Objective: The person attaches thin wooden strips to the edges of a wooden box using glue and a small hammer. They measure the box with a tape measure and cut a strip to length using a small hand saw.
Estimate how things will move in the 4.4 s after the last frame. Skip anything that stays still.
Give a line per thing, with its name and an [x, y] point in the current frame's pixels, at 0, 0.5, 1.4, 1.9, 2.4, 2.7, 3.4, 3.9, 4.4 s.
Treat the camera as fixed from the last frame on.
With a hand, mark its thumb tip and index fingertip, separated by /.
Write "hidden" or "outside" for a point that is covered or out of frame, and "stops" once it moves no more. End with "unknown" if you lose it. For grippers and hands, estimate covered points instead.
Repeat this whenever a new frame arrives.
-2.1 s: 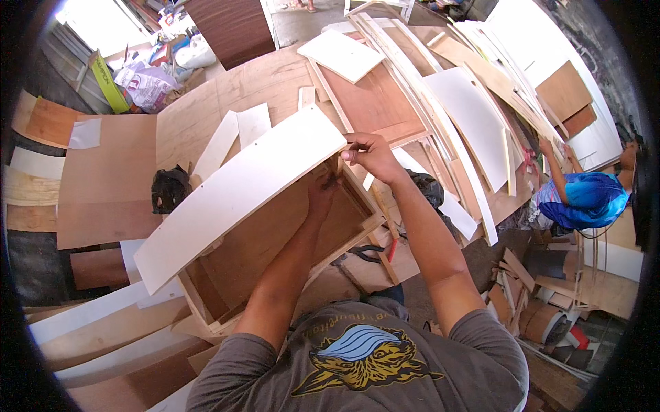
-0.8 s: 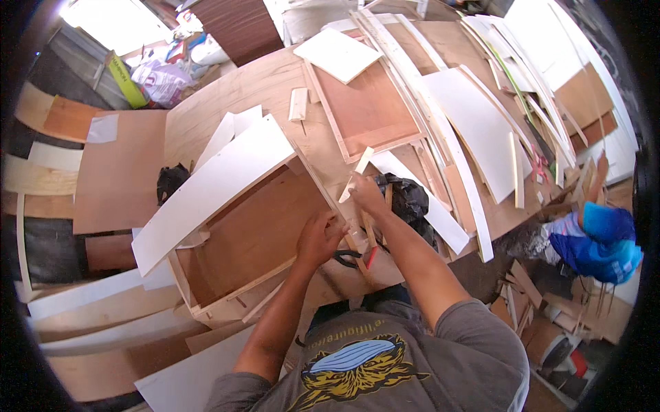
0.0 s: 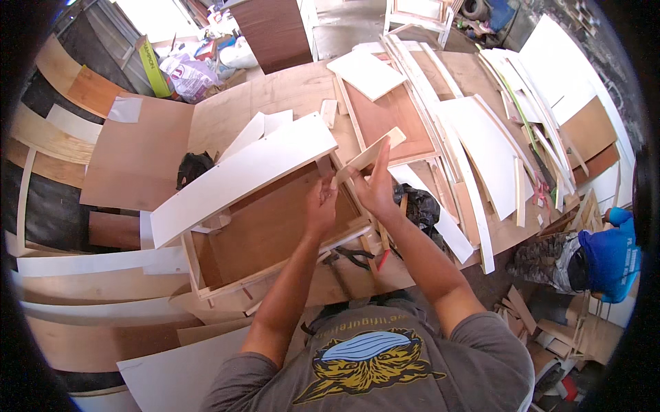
pale flat wooden strip: [369, 156] [319, 203] [215, 294] [227, 254] stops
wooden strip with white face: hidden hidden hidden [220, 288] [222, 295] [222, 286] [207, 263] [184, 269] [237, 284]
left hand: [331, 180]/[332, 177] [289, 219]/[286, 228] [196, 269]/[199, 269] [222, 272]/[216, 267] [221, 274]/[221, 265] [212, 275]/[211, 264] [207, 273]/[216, 272] [185, 274]/[194, 276] [239, 294]/[244, 279]
right hand: [353, 169]/[388, 138] [348, 180]/[356, 173] [234, 314]/[239, 302] [223, 283]/[227, 267] [217, 273]/[224, 262] [227, 262]/[234, 251] [202, 242]/[205, 235] [179, 250]/[183, 244] [238, 282]/[242, 271]

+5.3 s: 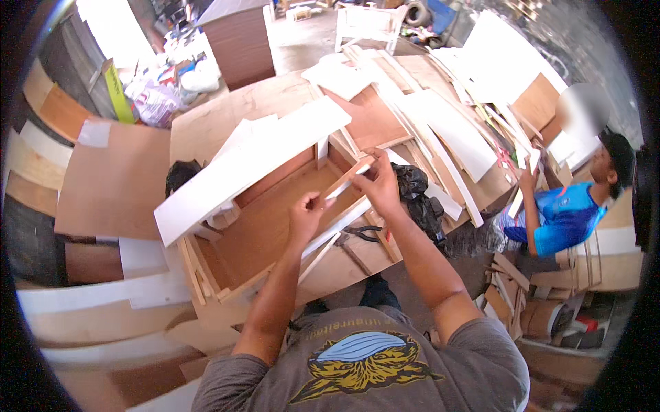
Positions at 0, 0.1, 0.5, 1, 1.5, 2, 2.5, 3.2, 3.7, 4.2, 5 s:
wooden strip with white face: [345, 181] [340, 178] [343, 170] [342, 159] [346, 168] [342, 147] [341, 142] [339, 145] [339, 150] stops
left hand: [330, 200]/[324, 197] [327, 193]/[319, 187] [343, 166]/[335, 162] [318, 158]/[317, 158] [334, 175]/[321, 164] [347, 146]/[341, 142] [345, 144]/[342, 137] [341, 147]/[338, 141] stops
right hand: [351, 175]/[364, 153] [359, 170]/[367, 157] [355, 181]/[356, 168] [360, 164]/[362, 156] [352, 166]/[351, 156] [342, 156]/[340, 145] [343, 153]/[343, 146] [341, 155]/[342, 148] [341, 157]/[342, 151] [339, 162]/[340, 155] [337, 166]/[345, 165]

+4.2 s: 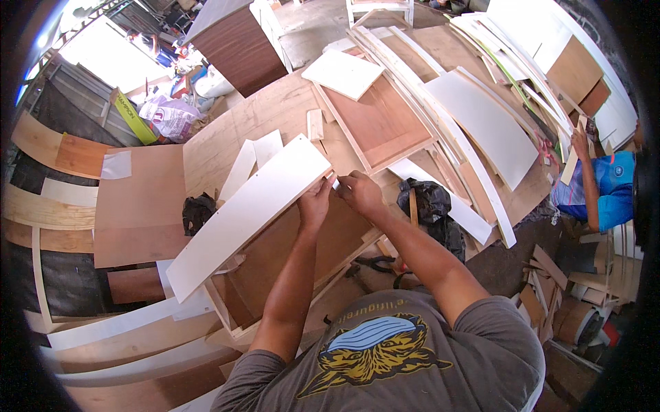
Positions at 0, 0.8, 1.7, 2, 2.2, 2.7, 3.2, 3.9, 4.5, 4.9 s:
wooden strip with white face: [335, 183] [338, 183] [336, 178] [344, 172] [347, 169] [346, 167] [334, 178] stops
left hand: [333, 178]/[328, 168] [335, 176]/[333, 167] [335, 190]/[327, 177] [329, 222]/[320, 216] [304, 243]/[296, 236] [308, 239]/[299, 233] [339, 170]/[330, 158] [332, 164]/[330, 160] [327, 191]/[327, 190] [313, 258]/[306, 260]
right hand: [340, 192]/[342, 181] [341, 192]/[352, 187] [342, 190]/[350, 187] [340, 192]/[354, 184] [343, 188]/[356, 180] [342, 187]/[354, 181] [334, 184]/[345, 183] stops

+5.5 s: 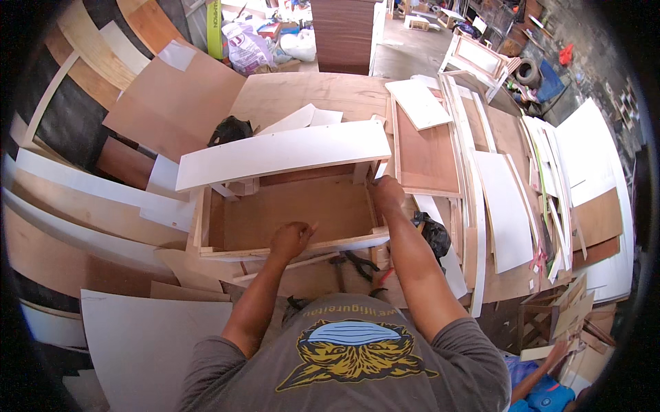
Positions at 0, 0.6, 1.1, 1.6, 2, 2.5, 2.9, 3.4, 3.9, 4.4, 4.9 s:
wooden strip with white face: [379, 171] [383, 170] [390, 170] [408, 171] [403, 171] [396, 172] [390, 172] [386, 170] [374, 170] [363, 172] [365, 177]
left hand: [315, 227]/[307, 230] [316, 227]/[308, 230] [321, 226]/[312, 232] [334, 227]/[321, 235] [334, 228]/[322, 236] [329, 228]/[314, 238] [325, 226]/[310, 237] [323, 226]/[308, 236] [311, 229]/[303, 232] [347, 180]/[354, 191] [361, 178]/[358, 197]
right hand: [370, 185]/[381, 186] [369, 185]/[383, 186] [374, 184]/[388, 186] [388, 182]/[399, 183] [385, 185]/[397, 185] [380, 185]/[392, 187] [375, 185]/[386, 187] [372, 180]/[387, 187] [371, 184]/[378, 185] [364, 187]/[370, 188] [372, 195]/[375, 193]

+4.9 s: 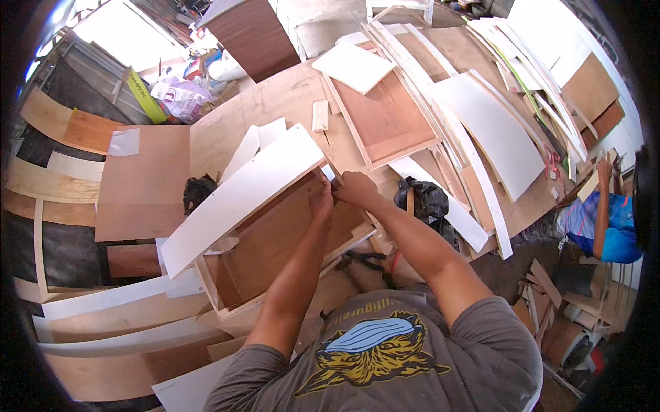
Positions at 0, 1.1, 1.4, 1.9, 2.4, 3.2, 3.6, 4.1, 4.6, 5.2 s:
wooden strip with white face: [328, 174] [321, 180] [317, 180] [317, 182] [318, 182] stops
right hand: [342, 190]/[345, 185] [347, 204]/[344, 185] [345, 206]/[342, 184] [344, 207]/[342, 186] [343, 207]/[343, 185] [333, 182]/[329, 176] [334, 180]/[330, 176] [332, 180]/[331, 176] [338, 174]/[338, 167] [352, 185]/[354, 184]

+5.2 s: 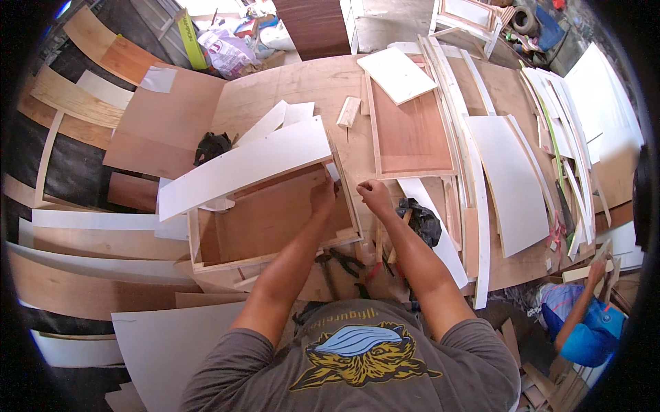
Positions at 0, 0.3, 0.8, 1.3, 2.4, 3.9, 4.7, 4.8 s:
wooden strip with white face: [332, 173] [329, 171] [333, 167] [347, 205] [381, 233] [381, 230] [386, 213] [383, 206]
left hand: [328, 172]/[335, 189] [330, 176]/[332, 175] [340, 185]/[337, 182] [342, 233]/[332, 234] [375, 252]/[372, 244] [368, 237]/[362, 212] [362, 226]/[358, 211] [361, 222]/[356, 208]
right hand: [358, 187]/[361, 187] [367, 191]/[369, 190] [381, 210]/[385, 206] [366, 225]/[365, 222] [447, 227]/[453, 226] [384, 241]/[394, 233] [390, 235]/[391, 228] [384, 234]/[385, 224]

